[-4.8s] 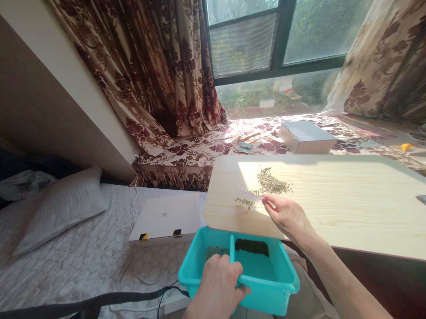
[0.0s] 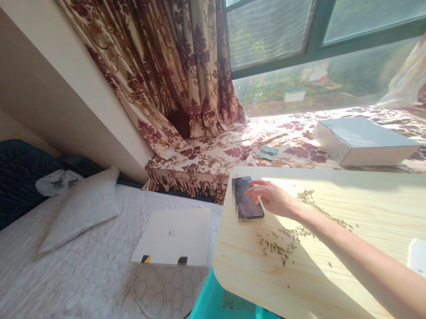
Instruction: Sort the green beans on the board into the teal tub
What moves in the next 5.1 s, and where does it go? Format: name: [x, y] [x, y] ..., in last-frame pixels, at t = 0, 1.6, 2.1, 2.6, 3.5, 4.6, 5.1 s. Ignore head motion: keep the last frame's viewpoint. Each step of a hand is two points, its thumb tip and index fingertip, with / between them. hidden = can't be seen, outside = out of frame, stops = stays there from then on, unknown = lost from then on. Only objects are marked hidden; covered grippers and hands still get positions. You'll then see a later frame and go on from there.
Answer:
white plastic scraper: [418, 257] [418, 257] [418, 257] [418, 257] outside [304, 272] [308, 285]
right hand: [265, 197]/[256, 205] [258, 211]/[252, 199] [243, 211]/[241, 198] [382, 270]/[369, 249] outside/[405, 300] [320, 274]/[298, 258] [323, 281]/[300, 266]

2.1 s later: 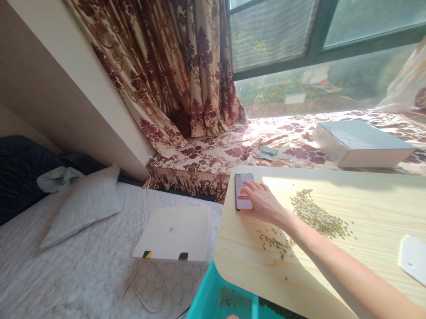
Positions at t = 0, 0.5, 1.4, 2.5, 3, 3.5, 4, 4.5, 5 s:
white plastic scraper: [414, 259] [414, 259] [397, 290] [295, 253] [298, 263] [301, 268] [305, 273] [304, 279] [311, 288]
small cluster of green beans: [276, 242] [276, 242] [276, 242] [272, 241] [271, 242] [273, 249] [272, 252] stops
right hand: [243, 209]/[242, 196] [375, 264]/[363, 245] outside/[395, 291] [316, 267]/[296, 253] [319, 273]/[298, 259] [325, 282]/[301, 265] [329, 288]/[305, 271] [329, 292]/[305, 276] [336, 302]/[311, 286]

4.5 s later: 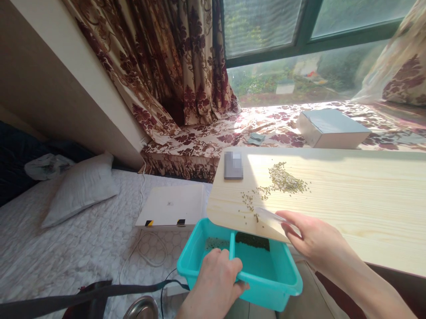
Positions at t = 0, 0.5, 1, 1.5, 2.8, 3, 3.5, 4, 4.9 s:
teal two-compartment tub: [238, 261] [238, 261] [238, 261] [232, 260] [239, 267] [250, 273] [246, 271] [227, 266] [225, 262]
white plastic scraper: [272, 217] [275, 220] [272, 224] [266, 219] [268, 211] [268, 209] [263, 210] [262, 218] [246, 211]
left hand: [245, 287]/[236, 278] [245, 288]/[234, 279] [245, 286]/[234, 278] [238, 282]/[230, 276] [243, 299]/[234, 286] [256, 310]/[246, 294] [251, 307]/[241, 290] [231, 292]/[222, 284] [230, 285]/[220, 278]
right hand: [285, 220]/[272, 216] [288, 224]/[275, 220] [287, 226]/[275, 225] [278, 223]/[268, 220] [283, 216]/[273, 212] [281, 216]/[271, 213] [277, 215]/[268, 214] [276, 217]/[265, 213] [261, 212]/[252, 210]

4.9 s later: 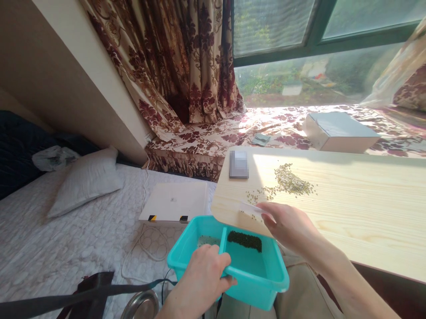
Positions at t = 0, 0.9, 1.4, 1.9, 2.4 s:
white plastic scraper: [253, 210] [250, 223] [281, 219] [279, 220] hidden
left hand: [233, 283]/[224, 274] [231, 281]/[222, 275] [239, 288]/[228, 280] stops
right hand: [267, 212]/[257, 209] [263, 226]/[251, 226] [298, 225]/[282, 217] [295, 224]/[281, 218] unknown

